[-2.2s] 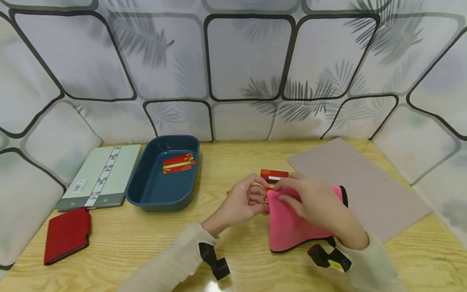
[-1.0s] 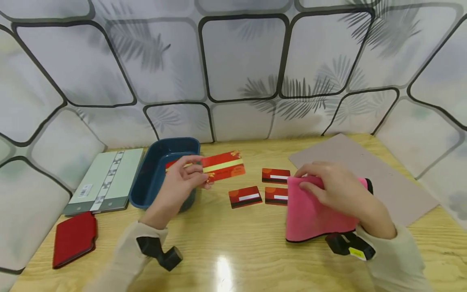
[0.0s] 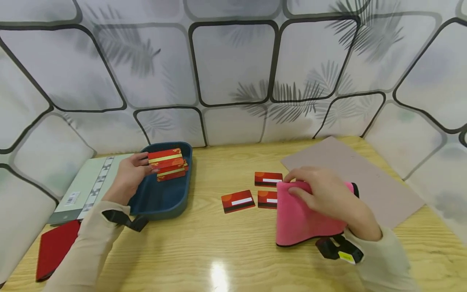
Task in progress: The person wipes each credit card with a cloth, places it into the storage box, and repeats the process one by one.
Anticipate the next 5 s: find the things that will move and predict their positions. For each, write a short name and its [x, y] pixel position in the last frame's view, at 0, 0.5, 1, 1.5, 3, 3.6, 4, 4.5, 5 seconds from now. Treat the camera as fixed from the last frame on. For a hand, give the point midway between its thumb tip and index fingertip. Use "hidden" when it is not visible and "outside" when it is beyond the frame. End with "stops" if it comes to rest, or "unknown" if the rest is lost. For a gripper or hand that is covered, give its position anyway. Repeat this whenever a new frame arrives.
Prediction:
red credit card: [166, 158] [166, 162] [171, 170] stops
red credit card: [269, 179] [269, 179] [269, 179] [269, 179] [269, 179] [259, 171] [256, 160] [271, 180] [271, 190]
left hand: [150, 159] [150, 161] [154, 160] [174, 155] [259, 178] [250, 174] [251, 163] [262, 175] [266, 187]

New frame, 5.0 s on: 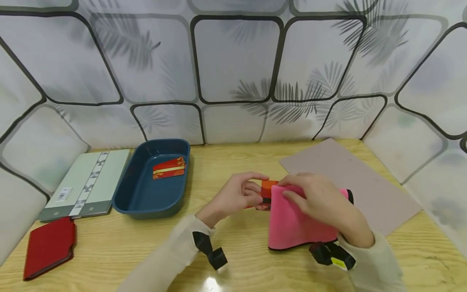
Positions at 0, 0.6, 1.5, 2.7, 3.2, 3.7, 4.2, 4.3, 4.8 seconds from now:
pink cloth with black trim: [305, 217] [300, 219] [309, 210] [293, 219] [308, 212] [312, 210] [297, 218] [295, 220] [306, 217]
red credit card: [273, 192] [271, 191] [262, 196] hidden [264, 202] [265, 199] [259, 199] [258, 193] [264, 200]
left hand: [265, 188] [272, 198] [258, 196] [262, 199] [259, 197] [256, 195] [262, 198] stops
right hand: [279, 191] [271, 196] [287, 186] [268, 196] [284, 187] [288, 185] [269, 197] [266, 199] [280, 195]

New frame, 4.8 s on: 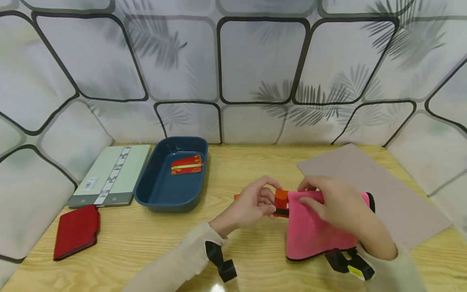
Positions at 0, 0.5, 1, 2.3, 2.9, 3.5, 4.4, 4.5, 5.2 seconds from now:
pink cloth with black trim: [324, 223] [341, 214] [341, 220] [318, 224] [309, 221] [319, 219] [329, 213] [326, 215] [312, 217]
red credit card: [285, 204] [284, 192] [273, 177] [279, 193] [277, 190] [281, 200] [287, 199] [285, 201] [276, 199]
left hand: [278, 199] [267, 190] [265, 178] [271, 186] [279, 192] stops
right hand: [298, 199] [316, 189] [315, 193] [296, 197] [284, 195] [291, 193] [303, 187] [299, 188] [287, 191]

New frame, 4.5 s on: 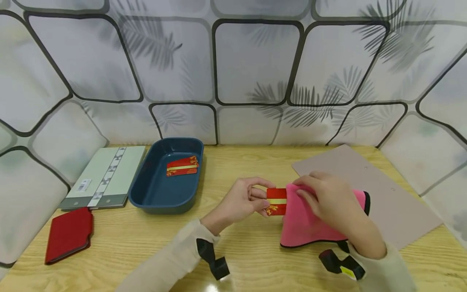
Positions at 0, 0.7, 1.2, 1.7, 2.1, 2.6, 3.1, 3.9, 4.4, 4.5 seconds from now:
pink cloth with black trim: [320, 215] [307, 218] [321, 210] [323, 211] [306, 218] [319, 215] [341, 210] [340, 212] stops
red credit card: [280, 201] [271, 199] [279, 195] [281, 196] [271, 196] [280, 199] [269, 190] [181, 151] [182, 159] [182, 160]
left hand: [273, 195] [276, 193] [269, 189] [270, 190] [276, 194] [273, 192] [254, 183] [165, 149] [170, 157] [171, 159]
right hand: [294, 189] [282, 191] [301, 181] [299, 182] [281, 191] [293, 187] [312, 182] [312, 184] [309, 186] [309, 187]

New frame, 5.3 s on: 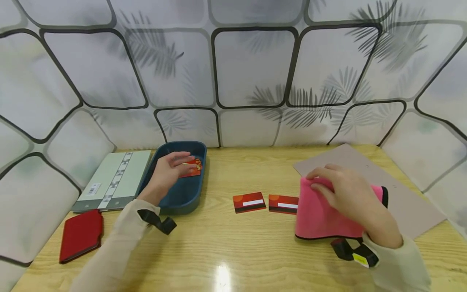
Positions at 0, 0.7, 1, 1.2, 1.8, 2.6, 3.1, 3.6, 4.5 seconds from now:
pink cloth with black trim: [336, 210] [334, 210] [332, 210] [331, 210] [328, 212] [328, 213] [322, 216] [320, 214] [310, 219]
red credit card: [250, 202] [250, 202] [250, 202] [250, 202] [248, 200] [251, 190] [273, 188] [282, 192] [276, 193]
left hand: [191, 159] [237, 194] [242, 199] [243, 198] [242, 199] [246, 191] [261, 182] [278, 188] [278, 194]
right hand: [309, 184] [307, 184] [304, 185] [304, 185] [302, 186] [300, 187] [295, 191] [293, 189] [283, 194]

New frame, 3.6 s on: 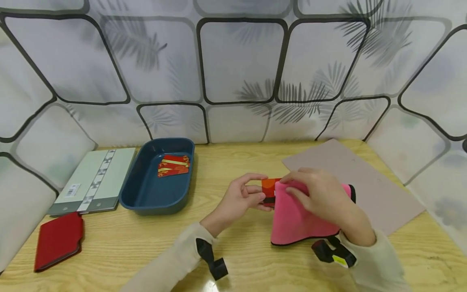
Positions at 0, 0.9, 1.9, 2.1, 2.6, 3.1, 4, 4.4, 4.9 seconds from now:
pink cloth with black trim: [309, 212] [300, 217] [305, 211] [295, 215] [305, 207] [315, 202] [296, 217] [306, 215] [311, 213]
red credit card: [272, 191] [266, 193] [268, 194] [263, 187] [269, 192] [269, 187] [267, 187] [267, 198] [269, 199]
left hand: [267, 186] [268, 192] [265, 190] [264, 190] [262, 189] [257, 185] [266, 191] [261, 192] [260, 194]
right hand: [283, 187] [273, 192] [280, 186] [269, 190] [286, 182] [295, 178] [273, 195] [284, 190] [288, 192]

